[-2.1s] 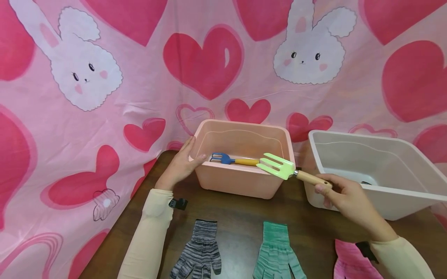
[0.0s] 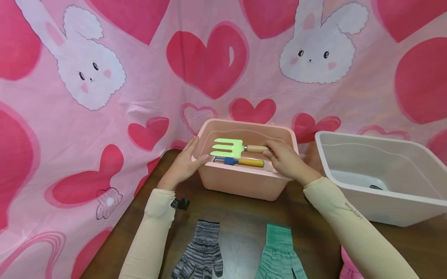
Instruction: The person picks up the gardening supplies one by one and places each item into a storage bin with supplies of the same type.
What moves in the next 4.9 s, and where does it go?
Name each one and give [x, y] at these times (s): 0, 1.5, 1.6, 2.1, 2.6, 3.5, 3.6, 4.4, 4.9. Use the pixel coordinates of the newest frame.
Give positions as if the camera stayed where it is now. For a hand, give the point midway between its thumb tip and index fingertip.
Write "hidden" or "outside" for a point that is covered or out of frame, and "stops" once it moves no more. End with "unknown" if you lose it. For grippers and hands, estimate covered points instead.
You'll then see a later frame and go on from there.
light green garden fork with wooden handle: [243, 148] [234, 158] [234, 158] hidden hidden hidden hidden hidden hidden
right hand: [262, 152] [251, 160] [251, 160] [248, 155] [252, 156] [294, 156] [302, 161] [392, 181] [432, 183]

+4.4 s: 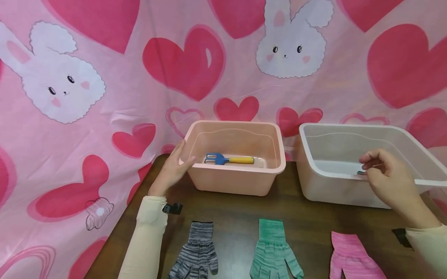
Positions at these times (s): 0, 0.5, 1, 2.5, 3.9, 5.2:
gray and black striped glove: [197, 253] [197, 253] [197, 253] [208, 237] [251, 206] [313, 170]
left hand: [188, 148] [185, 150] [188, 195] [205, 219] [251, 190] [315, 146]
right hand: [370, 166] [410, 164] [426, 162] stops

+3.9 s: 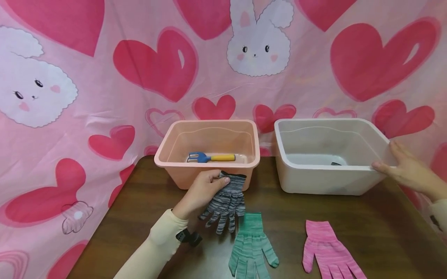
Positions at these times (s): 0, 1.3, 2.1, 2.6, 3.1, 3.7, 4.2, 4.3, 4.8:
gray and black striped glove: [226, 200] [281, 162] [296, 139] [299, 131] [302, 129] [303, 138] [309, 155] stops
left hand: [226, 185] [284, 140] [294, 120] [293, 114] [295, 114] [299, 118] [301, 120] [306, 125] [293, 179]

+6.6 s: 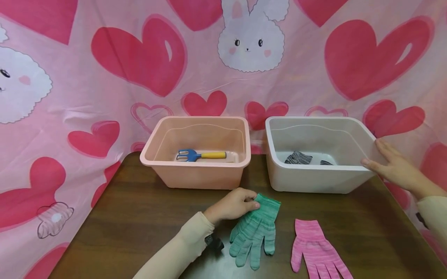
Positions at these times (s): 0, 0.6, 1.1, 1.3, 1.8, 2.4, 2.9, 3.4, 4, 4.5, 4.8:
green glove: [256, 229] [264, 215] [277, 196] [281, 188] [289, 172] [296, 163] [298, 153] [298, 146] [298, 137] [293, 132] [290, 132]
left hand: [256, 210] [258, 199] [270, 183] [276, 175] [283, 158] [289, 147] [291, 134] [291, 125] [289, 119] [282, 114] [282, 116]

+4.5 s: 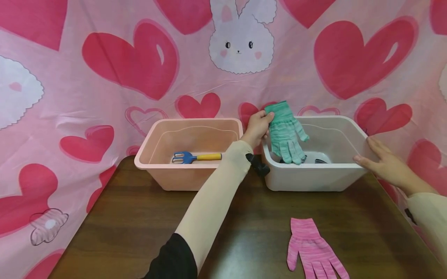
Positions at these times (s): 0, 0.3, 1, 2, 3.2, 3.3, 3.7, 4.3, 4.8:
green glove: [286, 132] [283, 132] [287, 156] stops
pink glove: [311, 250] [311, 250] [311, 250] [311, 250] [312, 254] [312, 254] [318, 257] [318, 257] [311, 254]
left hand: [275, 114] [275, 116] [278, 123] [296, 212] unknown

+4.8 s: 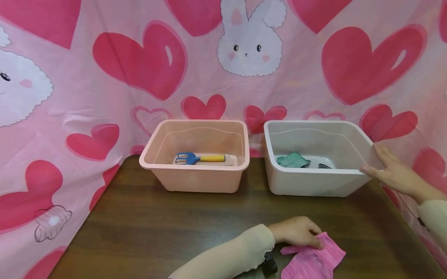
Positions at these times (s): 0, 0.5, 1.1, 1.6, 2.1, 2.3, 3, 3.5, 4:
pink glove: [315, 260] [313, 247] [314, 230] [315, 213] [313, 193] [310, 185] [303, 162] [298, 146] hidden
left hand: [328, 248] [323, 231] [321, 214] [318, 197] [311, 180] [308, 172] [301, 141] [294, 126] unknown

